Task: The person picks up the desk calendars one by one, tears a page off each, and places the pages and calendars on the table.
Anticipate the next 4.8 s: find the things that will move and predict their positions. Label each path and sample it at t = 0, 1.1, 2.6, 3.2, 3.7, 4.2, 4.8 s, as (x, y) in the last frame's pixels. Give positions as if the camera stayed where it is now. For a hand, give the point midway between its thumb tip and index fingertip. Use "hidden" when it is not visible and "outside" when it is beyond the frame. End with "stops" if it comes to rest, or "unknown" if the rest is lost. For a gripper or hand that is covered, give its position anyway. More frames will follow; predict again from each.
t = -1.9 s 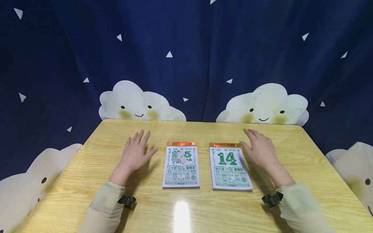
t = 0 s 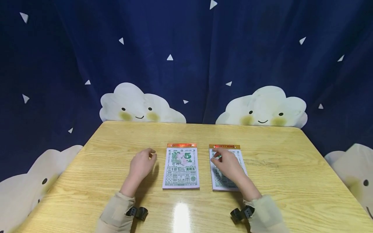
tear-off calendar with green 5 and red 6 pages: (181, 166) (181, 166) (183, 162) (184, 154) (188, 149) (191, 143) (198, 135)
left hand: (157, 153) (166, 163) (169, 162) (170, 153) (172, 149) (175, 143) (182, 134)
right hand: (213, 154) (198, 167) (201, 168) (199, 162) (205, 155) (210, 146) (217, 138)

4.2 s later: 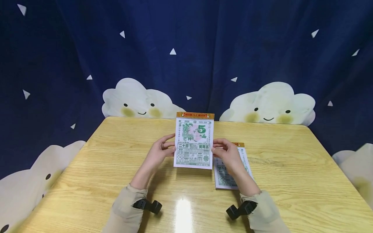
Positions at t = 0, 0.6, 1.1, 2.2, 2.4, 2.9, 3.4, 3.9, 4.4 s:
tear-off calendar with green 5 and red 6 pages: (194, 141) (201, 133) (200, 132) (198, 133) stops
left hand: (177, 141) (184, 132) (183, 132) stops
right hand: (213, 145) (221, 136) (221, 136) (217, 136) (213, 140) (199, 161) (198, 158) (199, 156) (201, 151)

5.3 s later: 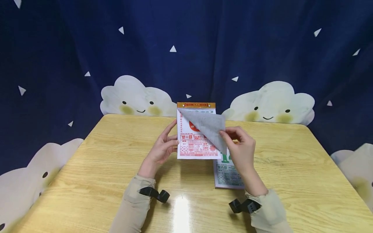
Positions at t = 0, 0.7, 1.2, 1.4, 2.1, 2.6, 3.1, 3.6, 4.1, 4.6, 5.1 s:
tear-off calendar with green 5 and red 6 pages: (198, 132) (198, 135) (198, 135) (198, 135) (199, 136) (192, 130) (194, 131) (192, 131) (190, 130) (190, 129) (186, 131)
calendar page with green 5: (208, 128) (214, 126) (217, 126) (217, 123) (218, 123) (216, 116) (218, 115) (218, 115) (222, 109) (224, 109) (227, 108)
left hand: (179, 131) (180, 133) (179, 133) (179, 133) (181, 134) (176, 131) (175, 132) (174, 131) (172, 131) (171, 130) (168, 132)
right hand: (223, 131) (232, 124) (234, 121) (233, 120) (232, 112) (239, 109) (240, 108) (242, 106) (248, 105) (250, 105) (256, 104)

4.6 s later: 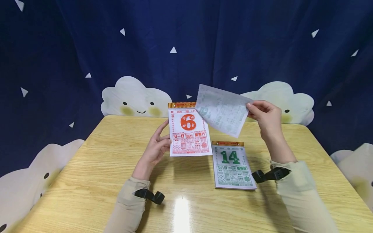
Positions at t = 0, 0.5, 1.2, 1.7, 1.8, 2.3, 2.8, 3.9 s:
tear-off calendar with green 5 and red 6 pages: (189, 129) (186, 131) (177, 134) (170, 139) (168, 139) (162, 144) (158, 148) (156, 151)
calendar page with green 5: (223, 109) (226, 108) (231, 111) (222, 120) (220, 121) (214, 128) (205, 128) (192, 149)
left hand: (171, 131) (168, 132) (160, 134) (154, 138) (152, 139) (146, 142) (144, 145) (142, 148)
right hand: (249, 104) (254, 104) (257, 108) (244, 113) (242, 113) (228, 118) (215, 123) (188, 156)

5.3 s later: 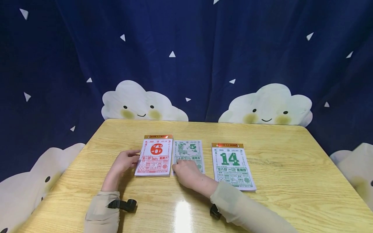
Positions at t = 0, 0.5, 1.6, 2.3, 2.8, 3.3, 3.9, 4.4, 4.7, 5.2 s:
left hand: (141, 154) (144, 149) (182, 149) (199, 155) (207, 159) (213, 161) (215, 162) (216, 161) (215, 159) (211, 157)
right hand: (179, 171) (182, 170) (210, 155) (225, 151) (236, 151) (245, 157) (246, 160) (249, 159) (249, 159) (244, 154)

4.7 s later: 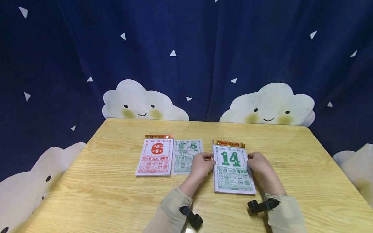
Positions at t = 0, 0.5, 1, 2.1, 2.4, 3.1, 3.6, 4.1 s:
tear-off calendar with green 14: (232, 167) (229, 165) (224, 159) (209, 141) (206, 138) (205, 137) (203, 137) (202, 136)
left hand: (216, 159) (212, 157) (207, 151) (191, 137) (188, 136) (187, 134) (185, 131) (183, 131)
right hand: (250, 159) (246, 155) (241, 151) (228, 134) (225, 131) (225, 131) (224, 131) (223, 130)

